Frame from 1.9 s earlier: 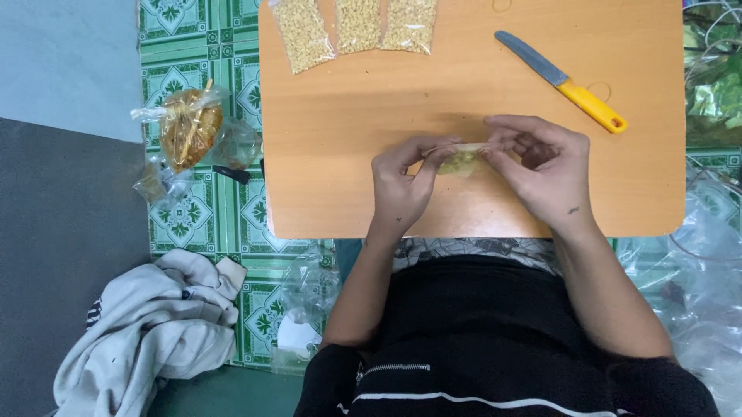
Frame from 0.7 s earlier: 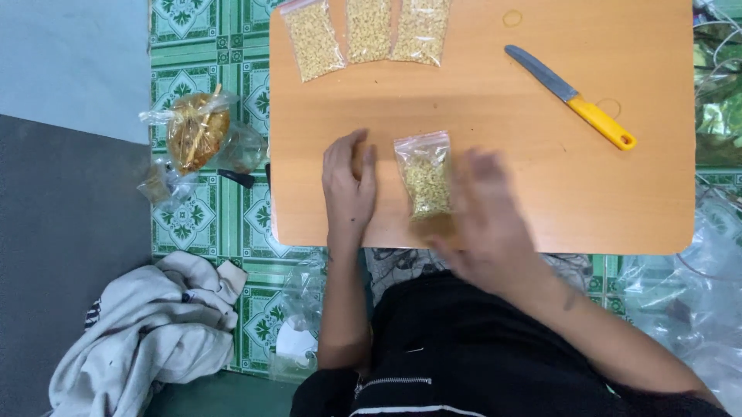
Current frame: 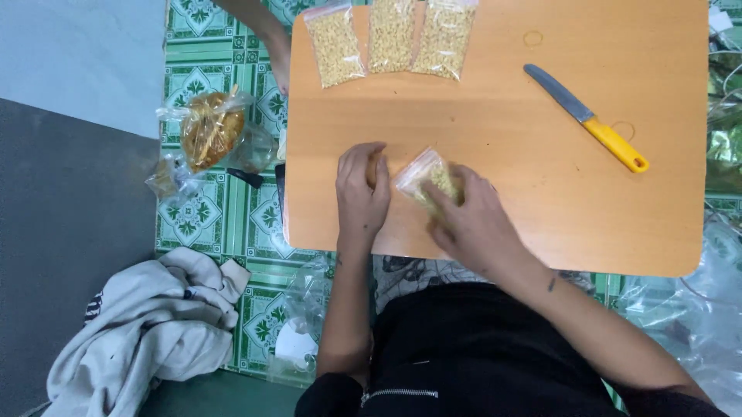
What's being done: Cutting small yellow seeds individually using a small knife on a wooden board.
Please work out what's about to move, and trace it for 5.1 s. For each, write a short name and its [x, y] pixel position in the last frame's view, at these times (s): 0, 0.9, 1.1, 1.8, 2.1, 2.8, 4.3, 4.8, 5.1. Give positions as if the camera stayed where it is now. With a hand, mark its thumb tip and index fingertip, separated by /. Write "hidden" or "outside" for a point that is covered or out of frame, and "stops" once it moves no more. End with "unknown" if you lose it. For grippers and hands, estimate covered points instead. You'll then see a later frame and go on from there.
zip bag of greenish-yellow seeds: [427, 183] [626, 55] stops
zip bag for yellow seeds: [335, 45] [335, 45] [329, 26] [322, 54] [450, 89] [472, 117] [483, 134] [480, 138] [487, 126]
left hand: [380, 161]/[384, 146] [361, 94]/[357, 86] [345, 44]/[322, 18] [330, 65]/[298, 22] [438, 109]/[465, 46] [492, 123]/[458, 125] [499, 132]/[489, 146] [490, 131]/[487, 146] [488, 132]/[473, 143]
right hand: [430, 218]/[419, 178] [649, 152]/[647, 147] [636, 153]/[633, 146] [591, 132]/[587, 126] [522, 97]/[519, 122] [504, 111]/[491, 121] [494, 114]/[498, 111] [493, 118]/[495, 112] [495, 125]/[491, 141]

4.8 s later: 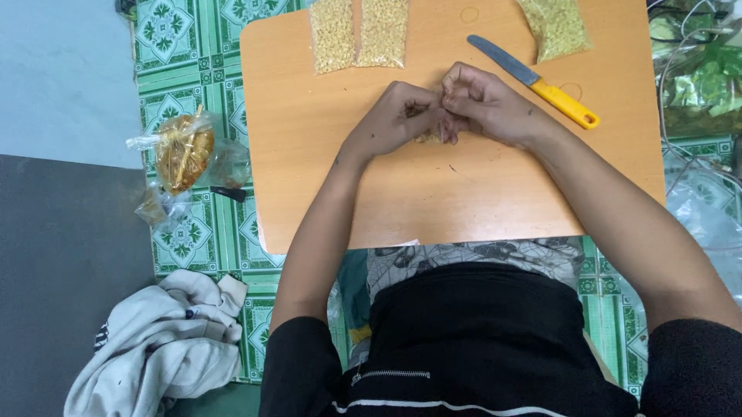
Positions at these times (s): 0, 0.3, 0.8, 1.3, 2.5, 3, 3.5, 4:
zip bag of greenish-yellow seeds: [558, 25] [558, 25] [558, 25] [558, 25] [558, 25] [558, 25] [540, 6] outside
zip bag for yellow seeds: [434, 125] [440, 112] [436, 109] [449, 113] [450, 111] [474, 138] stops
zip bag of yellow seeds: [333, 34] [333, 34] [333, 34] [333, 34] [333, 34] [330, 38] [288, 51] [288, 54]
zip bag of yellow seeds: [383, 31] [383, 31] [383, 31] [383, 31] [383, 31] [388, 29] [342, 47] [340, 52]
left hand: [442, 117]/[441, 132] [441, 118]/[428, 131] [450, 130]/[434, 144] [446, 119]/[431, 137] [459, 119]/[444, 139] [413, 44]/[402, 17] [357, 69]/[343, 33] [327, 56]/[312, 18]
right hand: [445, 103]/[446, 98] [450, 110]/[449, 127] [452, 118]/[458, 134] [458, 114]/[459, 127] [449, 95]/[465, 128] [495, 100]/[519, 128] [528, 40]/outside outside

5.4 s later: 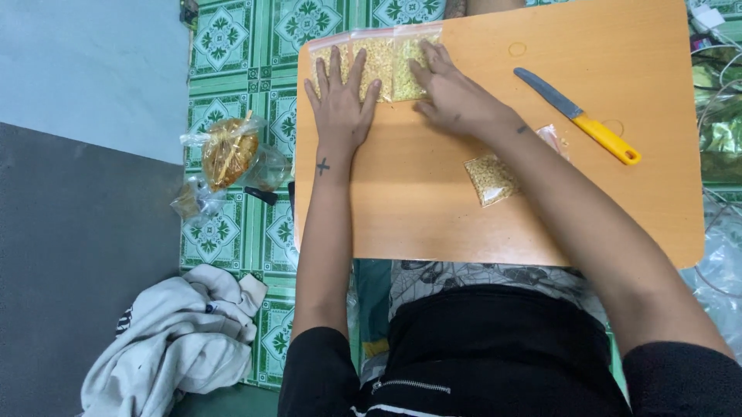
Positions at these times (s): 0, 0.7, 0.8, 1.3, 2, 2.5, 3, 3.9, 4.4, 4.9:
zip bag for yellow seeds: [506, 171] [523, 163] [525, 165] [571, 162] [555, 162] [521, 153] [506, 147] [516, 135] [518, 130] [525, 122]
left hand: [377, 82]/[361, 52] [575, 183]/[546, 118] [574, 181]/[550, 126] [584, 181]/[577, 122] [509, 190]/[508, 150] [507, 198]/[500, 141] [499, 191]/[498, 146] [521, 172]/[514, 119] [523, 169]/[508, 120] [524, 161]/[500, 122]
right hand: [419, 107]/[413, 57] [619, 190]/[613, 172] [635, 192]/[634, 178] [560, 220]/[564, 155] [600, 155]/[597, 118] [532, 150]/[537, 93] [496, 165]/[480, 104] [521, 133]/[498, 92] [542, 114]/[533, 63] [568, 163]/[588, 89]

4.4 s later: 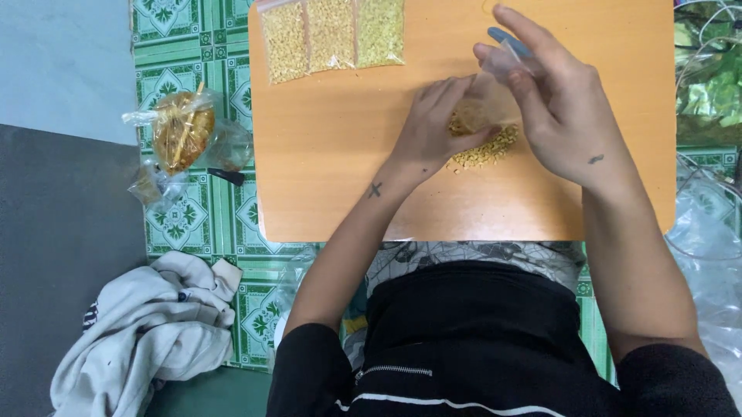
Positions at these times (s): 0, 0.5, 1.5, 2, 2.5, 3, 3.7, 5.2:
zip bag for yellow seeds: [492, 93] [500, 84] [530, 83] [520, 85] [487, 45] [279, 28] [219, 257] [295, 230]
yellow-handled knife: [551, 78] [551, 78] [551, 78] [551, 78] [551, 78] [551, 78] [559, 92] [666, 79]
left hand: [498, 136]/[482, 82] [498, 127]/[473, 85] [472, 95]/[464, 86] [467, 97]/[468, 86] [444, 86]/[446, 80] [265, 57]/[261, 49] [196, 272]/[197, 272] [413, 162]/[399, 138]
right hand: [515, 74]/[504, 12] [543, 128]/[563, 42] [588, 95]/[592, 72] [583, 53]/[588, 44] [636, 47]/[653, 35] [564, 113]/[578, 82] [574, 117]/[583, 96] [659, 97]/[648, 81]

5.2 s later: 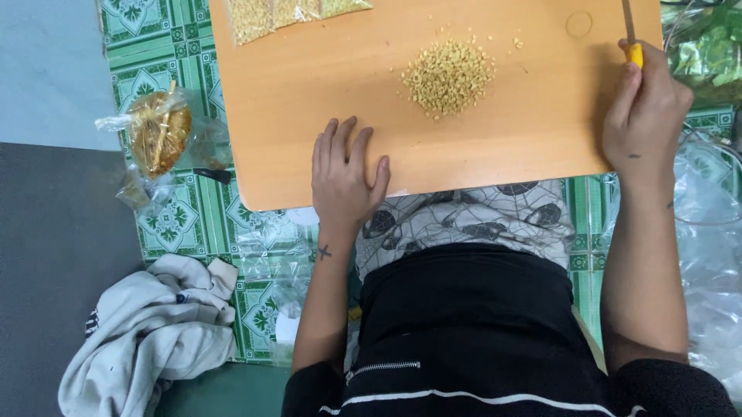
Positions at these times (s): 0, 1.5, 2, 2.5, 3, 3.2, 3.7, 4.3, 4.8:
yellow-handled knife: [634, 46] [458, 157] [449, 159] [447, 158] [444, 151] [440, 146] [441, 151] [467, 164] [453, 161]
left hand: [384, 155]/[367, 131] [421, 138]/[421, 132] stops
right hand: [637, 61]/[626, 44] [477, 200]/[462, 148] [468, 203]/[453, 152] [466, 204]/[452, 151] [460, 200]/[446, 143] [460, 197]/[442, 139] [464, 204]/[445, 145] [489, 216]/[474, 160] [474, 210]/[458, 154]

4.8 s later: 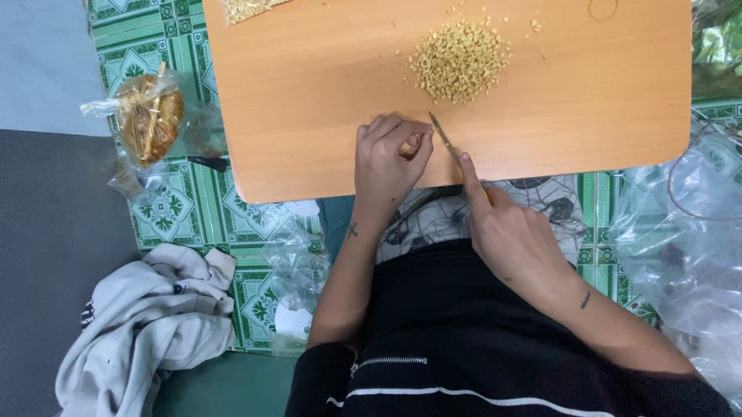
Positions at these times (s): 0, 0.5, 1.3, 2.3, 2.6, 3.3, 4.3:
right hand: [484, 212]/[469, 153] [482, 212]/[465, 155] [476, 216]/[457, 155] [482, 224]/[467, 164] [479, 227]/[465, 165] [470, 214]/[456, 153] [488, 219]/[479, 158]

